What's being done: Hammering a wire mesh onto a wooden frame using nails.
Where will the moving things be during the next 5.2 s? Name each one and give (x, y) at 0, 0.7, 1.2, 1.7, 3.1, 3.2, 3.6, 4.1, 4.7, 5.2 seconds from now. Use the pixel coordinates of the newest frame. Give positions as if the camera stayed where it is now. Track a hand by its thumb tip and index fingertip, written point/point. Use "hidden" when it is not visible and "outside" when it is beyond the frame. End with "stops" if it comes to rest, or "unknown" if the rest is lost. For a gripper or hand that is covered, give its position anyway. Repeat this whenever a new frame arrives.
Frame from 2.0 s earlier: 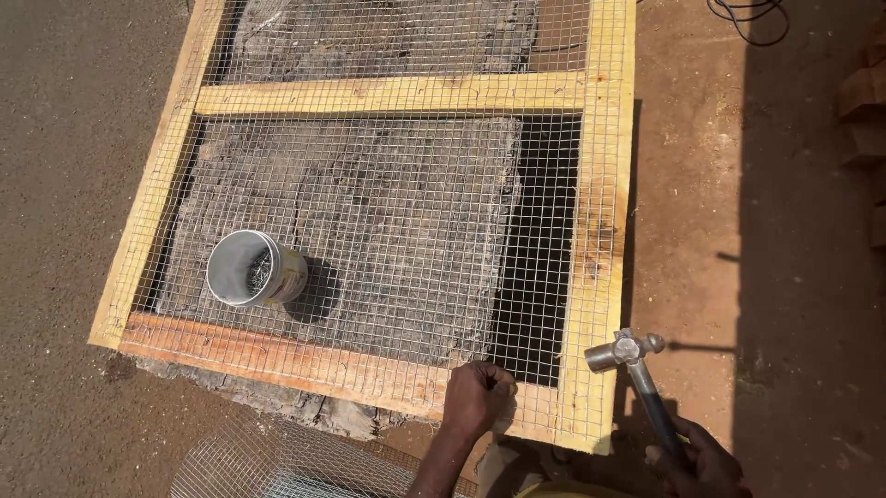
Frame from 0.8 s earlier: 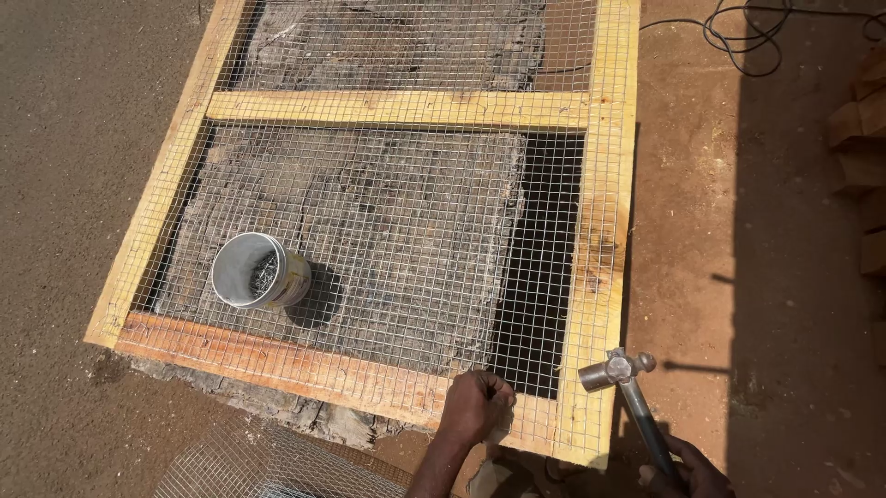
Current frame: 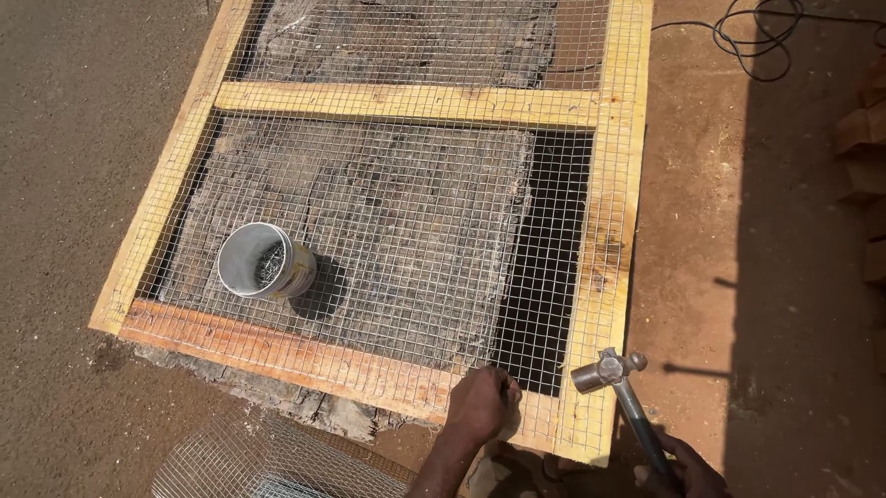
ball-peen hammer: (627, 401) (581, 384) (569, 374) (577, 363) (581, 345) (575, 344) (553, 360) (557, 338) (550, 352) (544, 366)
left hand: (512, 389)/(510, 404) (517, 390)/(511, 400) (519, 388)/(513, 400) (517, 387)/(516, 396) (518, 424)/(503, 394) (517, 422)/(503, 393) (515, 417)/(500, 389) stops
right hand: (638, 466)/(657, 435) (612, 428)/(608, 390) (600, 419)/(591, 382) (612, 411)/(599, 377) (606, 385)/(602, 350) (604, 382)/(601, 348) (587, 377)/(570, 348) (592, 368)/(585, 346) (580, 382)/(572, 344) (589, 396)/(570, 360)

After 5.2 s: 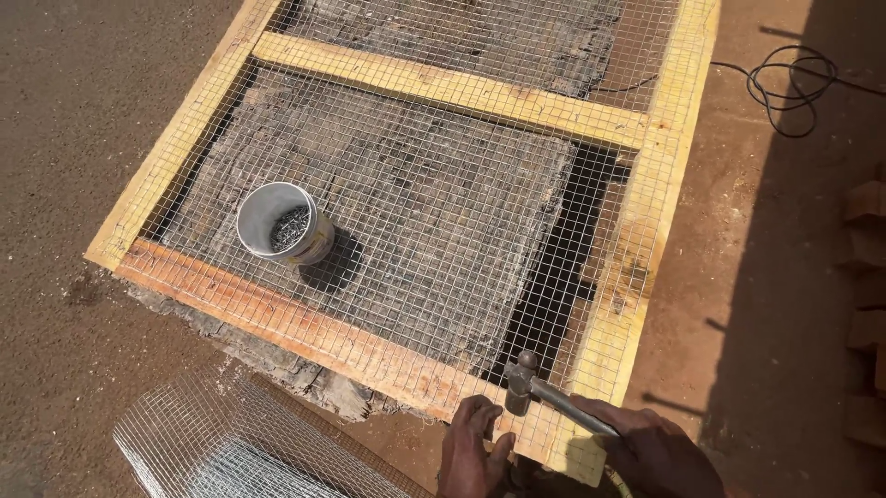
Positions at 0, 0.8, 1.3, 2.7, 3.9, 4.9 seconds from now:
ball-peen hammer: (554, 398) (589, 359) (563, 396) (555, 415) (549, 441) (693, 402)
white plastic tub of nails: (284, 224) (284, 224) (284, 224) (284, 224) (284, 224) (268, 236)
left hand: (511, 440)/(499, 411) (461, 408)/(420, 424) (462, 412)/(438, 417) (462, 411)/(433, 415) (459, 410)/(426, 415) (307, 263)/(255, 230)
right hand: (597, 439)/(580, 398) (604, 398)/(599, 364) (599, 423)/(584, 392) (598, 455)/(583, 409) (588, 477)/(569, 436) (645, 438)/(667, 417)

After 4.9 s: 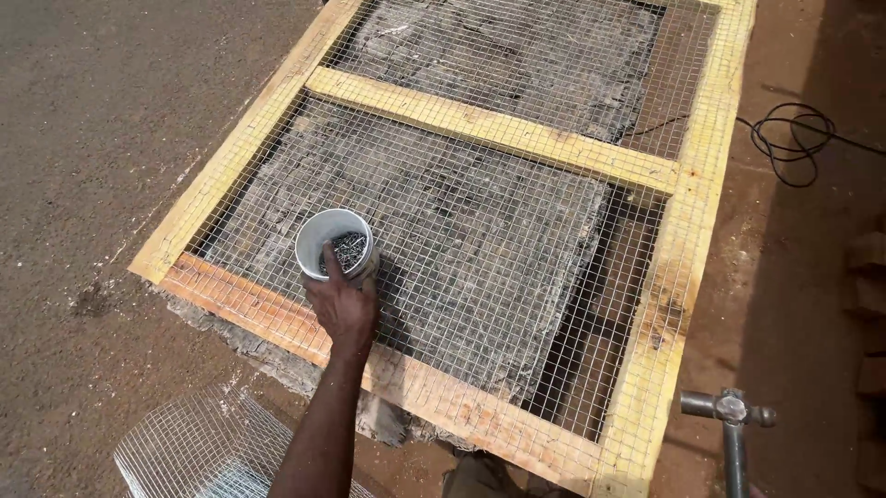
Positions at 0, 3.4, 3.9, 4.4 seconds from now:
ball-peen hammer: (732, 436) hidden hidden (655, 270)
white plastic tub of nails: (336, 249) (359, 302) (368, 340) (368, 340)
left hand: (369, 278)/(323, 243) (347, 288)/(338, 293) (454, 413)/(454, 414) (570, 457)/(567, 451)

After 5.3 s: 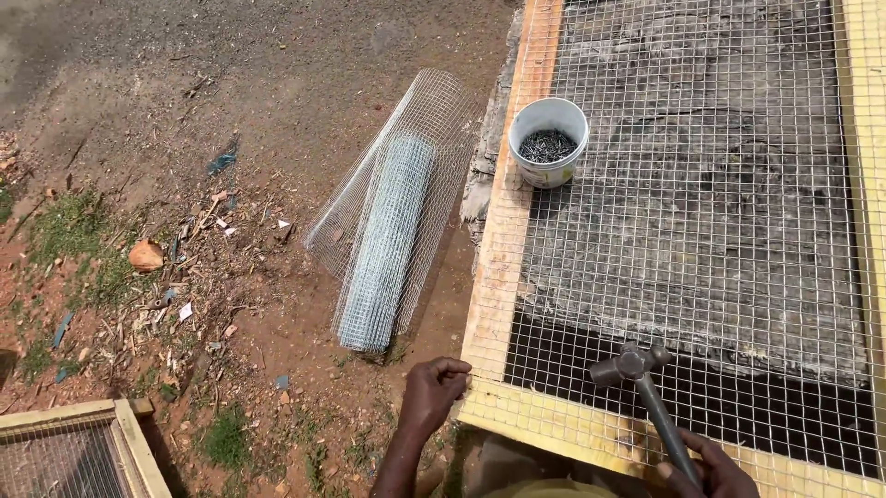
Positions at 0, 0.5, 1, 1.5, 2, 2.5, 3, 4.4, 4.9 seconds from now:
ball-peen hammer: (652, 401) (635, 442) (594, 474) (578, 462) (588, 444) (591, 433) (558, 442) (555, 446) (550, 449)
small metal nail: (468, 372) (479, 371) (462, 361) (467, 361) (476, 364) (483, 338) (482, 328) (483, 313) (488, 335)
left hand: (464, 378)/(464, 366) (475, 374)/(479, 370) (461, 361)/(463, 361) (466, 360)/(468, 359) (475, 362)/(475, 363) (477, 336)/(484, 337) (476, 325)/(482, 328) (482, 312)/(481, 310) (487, 335)/(490, 334)
right hand: (659, 461)/(674, 436) outside/(646, 478) outside outside (571, 495)/(599, 478) (550, 470)/(587, 464) (513, 469)/(551, 470) (510, 466)/(543, 476) (507, 471)/(540, 477)

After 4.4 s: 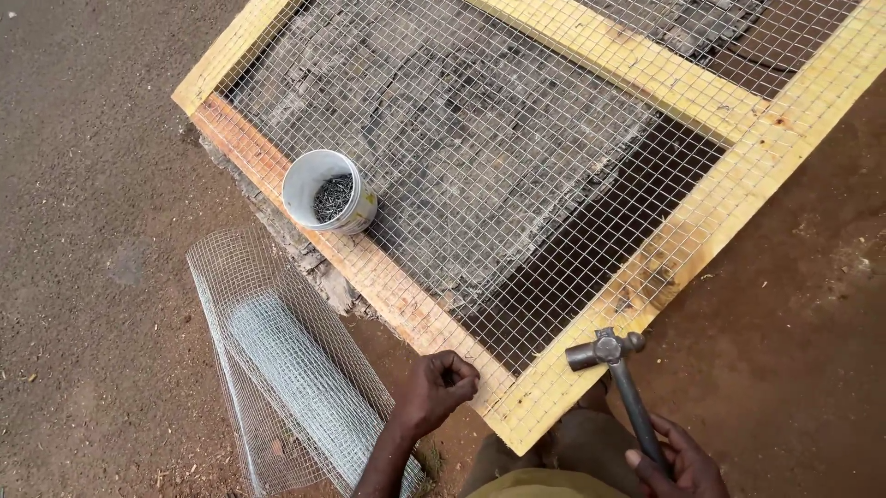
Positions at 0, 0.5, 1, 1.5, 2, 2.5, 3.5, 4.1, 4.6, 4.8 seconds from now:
ball-peen hammer: (626, 390) (627, 396) (631, 391) (633, 355) (626, 323) (611, 338) (618, 349) (621, 351) (595, 363) (578, 361)
small metal nail: (475, 382) (498, 390) hidden hidden hidden (519, 424) stops
left hand: (472, 382)/(470, 383) (497, 391)/(497, 388) (489, 392)/(488, 380) (494, 400)/(489, 385) (502, 430)/(495, 420) (515, 429)/(514, 419) (521, 430)/(524, 423) (526, 431)/(527, 421) (529, 430)/(527, 422) (528, 431)/(519, 418)
right hand: (627, 449)/(647, 419) (630, 454)/(647, 422) (636, 454)/(654, 421) (657, 411)/(665, 381) (666, 360)/(657, 338) (654, 372)/(647, 351) (659, 383)/(654, 360) (664, 388)/(656, 365) (636, 388)/(626, 361) (624, 383)/(609, 353)

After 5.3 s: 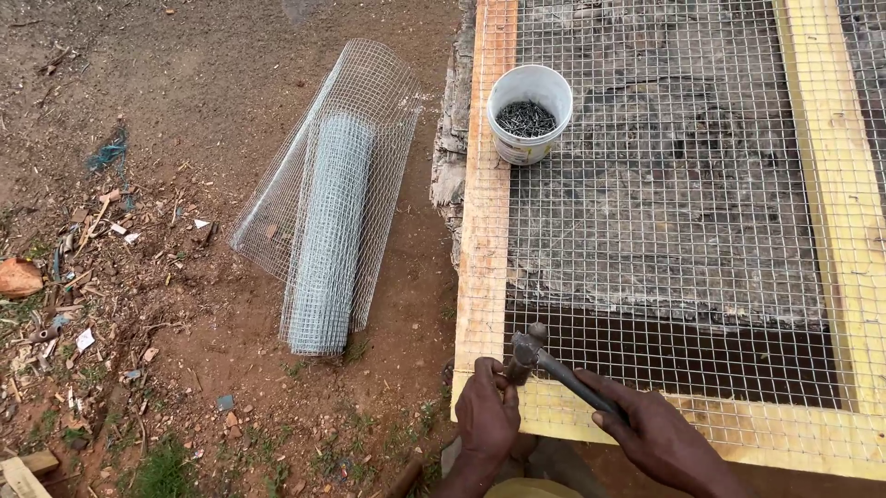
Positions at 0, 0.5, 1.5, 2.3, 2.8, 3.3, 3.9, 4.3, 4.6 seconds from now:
ball-peen hammer: (562, 375) (561, 378) (561, 377) (573, 344) (570, 350) (551, 382) (562, 363) (561, 358) (563, 355)
left hand: (507, 390)/(497, 369) (505, 389)/(496, 376) (491, 393)/(478, 371) (473, 387)/(460, 378) (471, 384)/(462, 387) (469, 376)/(466, 375) stops
right hand: (593, 412)/(587, 375) (589, 422)/(581, 383) (595, 421)/(580, 378) (595, 391)/(590, 350) (597, 390)/(592, 353) (592, 419)/(577, 379) (596, 401)/(578, 371) (595, 393)/(573, 360) (602, 398)/(594, 356)

